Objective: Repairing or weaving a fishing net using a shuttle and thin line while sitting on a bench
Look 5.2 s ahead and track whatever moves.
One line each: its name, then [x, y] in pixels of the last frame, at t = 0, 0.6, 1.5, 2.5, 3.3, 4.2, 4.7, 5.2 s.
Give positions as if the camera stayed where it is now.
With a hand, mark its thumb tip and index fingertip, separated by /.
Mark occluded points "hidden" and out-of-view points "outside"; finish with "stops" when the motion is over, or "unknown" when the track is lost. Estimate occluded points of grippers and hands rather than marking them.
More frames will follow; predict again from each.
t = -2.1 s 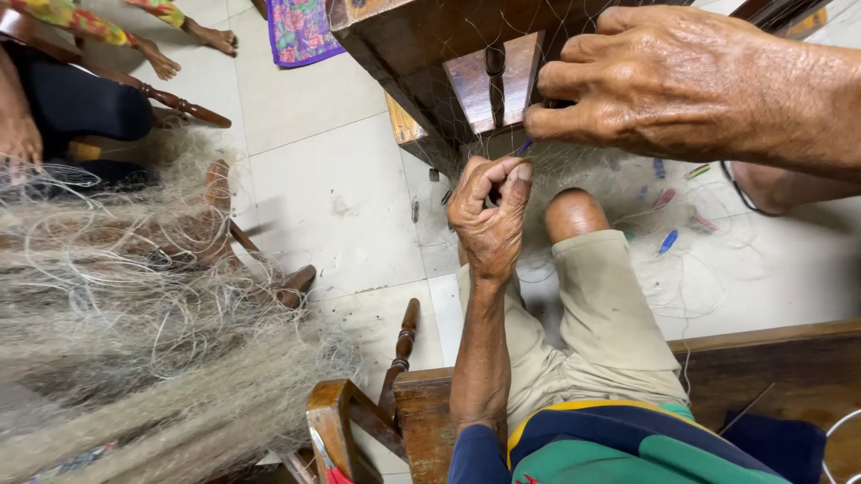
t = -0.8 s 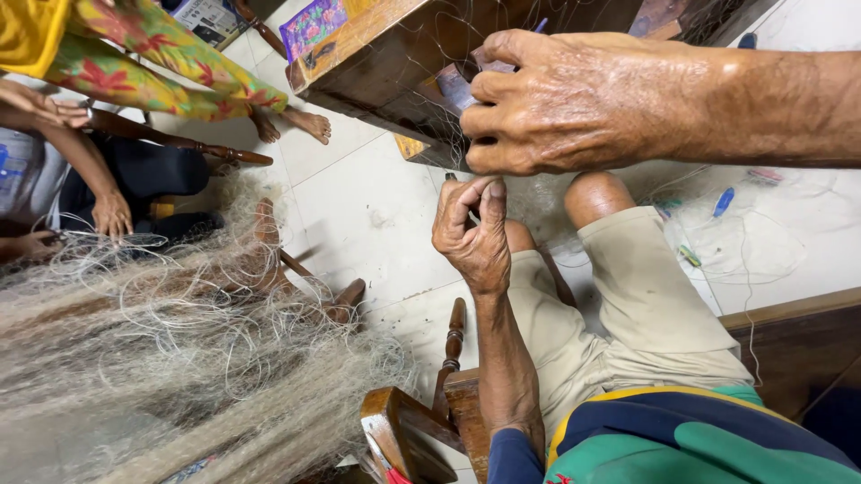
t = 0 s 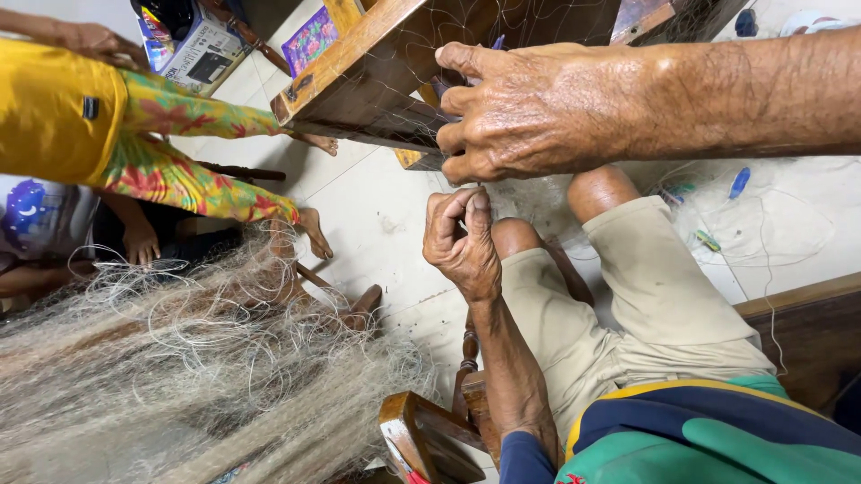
dark blue netting shuttle: [498, 44] [506, 46] [444, 222] [492, 369] [575, 197] [532, 231] [545, 261] [532, 281]
clear nylon fishing net: [471, 94] [462, 99] [508, 86] [503, 102] [513, 115] [508, 115] [505, 120] [508, 122]
left hand: [480, 192]/[478, 189] [472, 197]/[471, 192] [477, 187]/[470, 191] [481, 190]/[475, 186] [490, 204]/[485, 198] [482, 204]/[478, 199] [479, 207]/[475, 201] [481, 213]/[478, 207]
right hand: [481, 150]/[481, 157] [480, 149]/[480, 159] [461, 195]/[449, 201] [488, 353]/[477, 355] [541, 209]/[532, 187] [490, 253]/[491, 231] [514, 266]/[516, 269] [510, 273]/[508, 269]

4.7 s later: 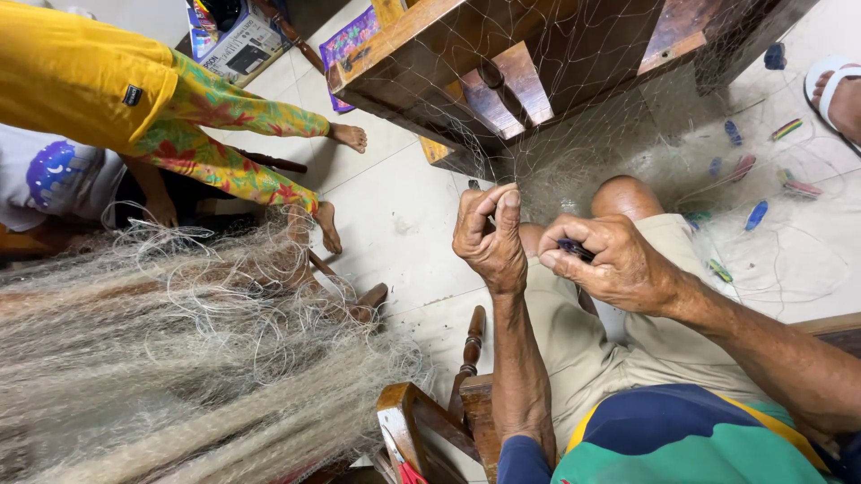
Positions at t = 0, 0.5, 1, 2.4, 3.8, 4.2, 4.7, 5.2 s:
dark blue netting shuttle: [573, 249] [560, 265] [570, 271] [579, 187] [562, 235] [559, 244] stops
left hand: [515, 189]/[512, 184] [516, 195]/[514, 190] [515, 199]/[512, 194] [519, 205]/[518, 197] [517, 209]/[520, 200] [522, 209]/[522, 203] stops
right hand: [542, 251]/[544, 254] [539, 256]/[536, 252] [540, 256]/[545, 259] [547, 191]/[547, 193] [523, 232]/[528, 236] [524, 241]/[528, 244] stops

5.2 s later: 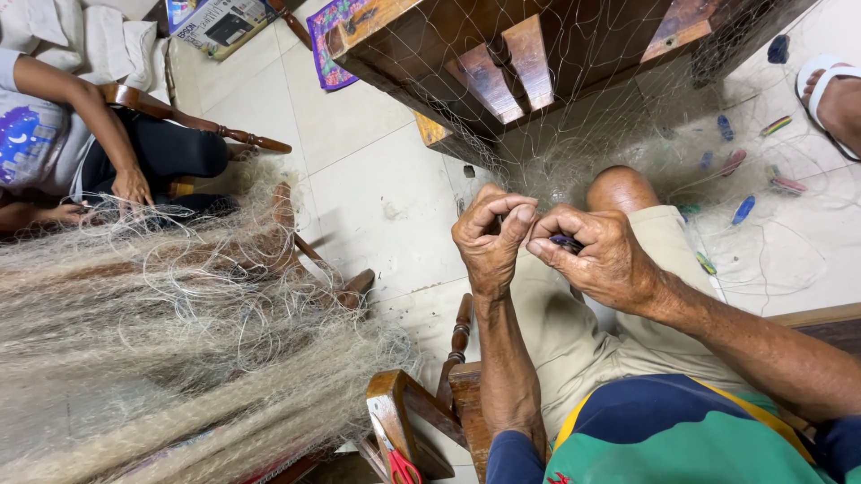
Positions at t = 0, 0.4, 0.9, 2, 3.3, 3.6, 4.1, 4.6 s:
dark blue netting shuttle: [565, 242] [564, 242] [558, 245] [560, 249] [576, 167] [572, 166] [579, 214] [576, 218]
left hand: [533, 205]/[532, 198] [531, 202]/[530, 198] [517, 197]/[519, 197] [520, 186]/[529, 184] [531, 192]/[532, 189] [525, 193]/[528, 192] [523, 191]/[528, 187] [505, 193]/[530, 187]
right hand: [531, 237]/[536, 241] [532, 238]/[537, 243] [537, 238]/[537, 245] [536, 238]/[533, 239] [528, 168]/[524, 166] [524, 174]/[524, 172] [533, 212]/[539, 192] [534, 211]/[535, 210]

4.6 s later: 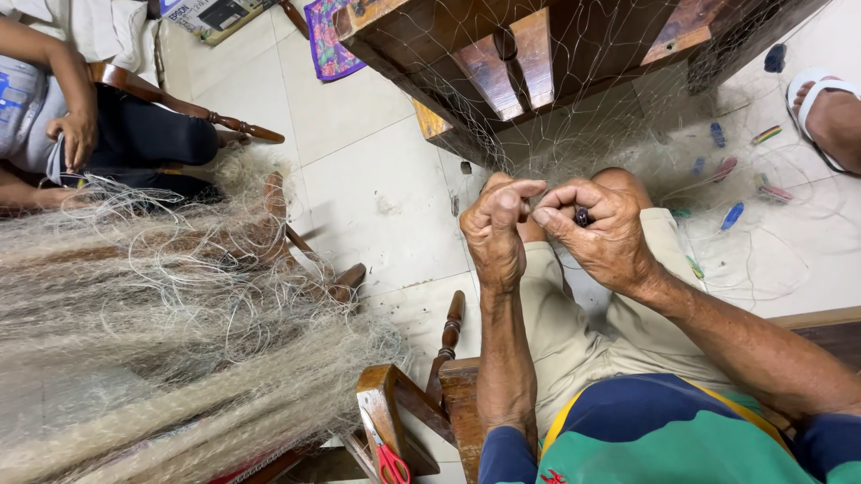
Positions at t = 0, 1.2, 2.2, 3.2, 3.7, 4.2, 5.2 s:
dark blue netting shuttle: [581, 216] [613, 198] hidden [626, 199] [555, 200] [538, 185] [522, 169]
clear nylon fishing net: [558, 105] [550, 88] [496, 129] [561, 129] [559, 132] [572, 115] [534, 78]
left hand: [513, 188]/[538, 183] [527, 180]/[526, 177] [549, 186]/[550, 176] [565, 186]/[567, 181] [544, 204]/[545, 197] [530, 214]/[534, 212] [503, 189]/[506, 192]
right hand: [539, 209]/[540, 207] [602, 203]/[599, 173] unknown

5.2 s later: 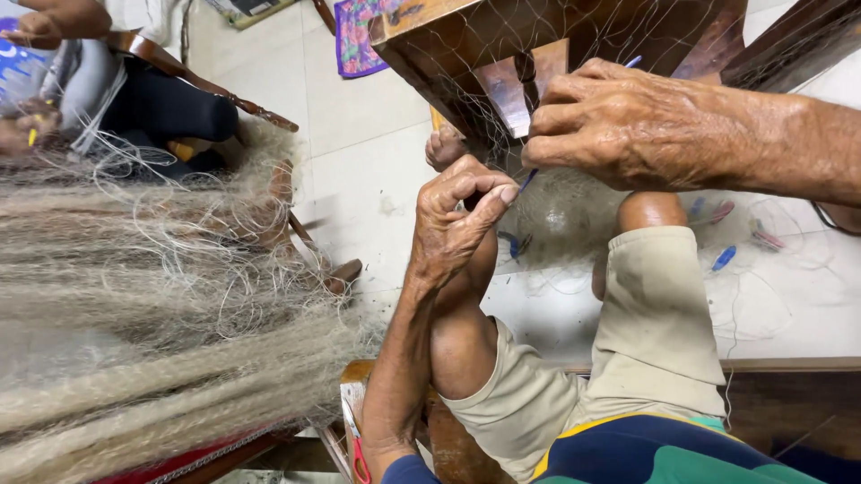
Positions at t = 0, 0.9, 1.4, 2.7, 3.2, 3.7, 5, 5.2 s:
dark blue netting shuttle: [530, 176] [495, 205] [514, 200] hidden [575, 225] [577, 232] [543, 161] [557, 156]
clear nylon fishing net: [552, 94] [551, 92] [549, 93] [568, 104] [575, 105] [573, 102] [557, 101] [559, 98]
left hand: [511, 191]/[514, 195] [501, 185]/[506, 183] [512, 176]/[516, 175] [531, 186]/[531, 184] [531, 186]/[534, 182] [533, 190]/[537, 185] [531, 186]/[534, 187] [526, 182]/[530, 183]
right hand: [557, 163]/[553, 160] [526, 182]/[500, 179] [512, 202]/[496, 183] [582, 214]/[572, 194] [535, 224]/[537, 212] [544, 218]/[541, 215] [537, 164]/[546, 165] [546, 160]/[547, 165]

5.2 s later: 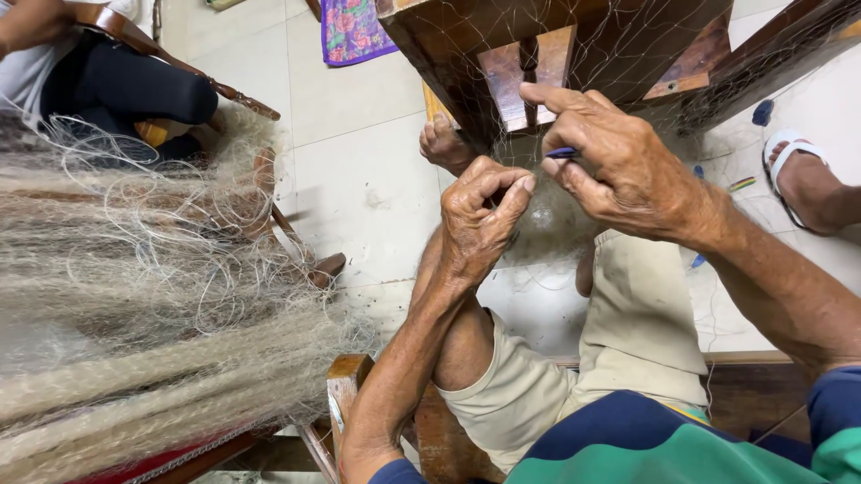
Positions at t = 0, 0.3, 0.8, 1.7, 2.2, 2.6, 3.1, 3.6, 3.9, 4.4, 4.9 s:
dark blue netting shuttle: [562, 153] [577, 159] [583, 171] [601, 210] [580, 235] [576, 242] [572, 250] [569, 251] [577, 255] [584, 256] [584, 250]
clear nylon fishing net: [565, 94] [563, 100] [551, 101] [566, 105] [585, 112] [591, 113] [595, 113] [591, 115] [594, 114] stops
left hand: [528, 180]/[532, 180] [525, 176]/[530, 175] [528, 179]/[531, 176] [535, 194]/[542, 171] [531, 198]/[536, 177] [531, 187]/[536, 179] [532, 188]/[536, 182] [540, 188]/[538, 187] [537, 188]/[534, 189] [537, 185]/[532, 193] [529, 177]/[536, 182]
right hand: [552, 157]/[552, 162] [554, 169]/[553, 172] [558, 202]/[560, 196] [560, 196]/[562, 192] [552, 214]/[553, 212] [543, 223]/[541, 220] [538, 230]/[536, 231] [537, 230]/[535, 234] [542, 232]/[540, 236] [552, 233]/[550, 240] [551, 229]/[552, 235]

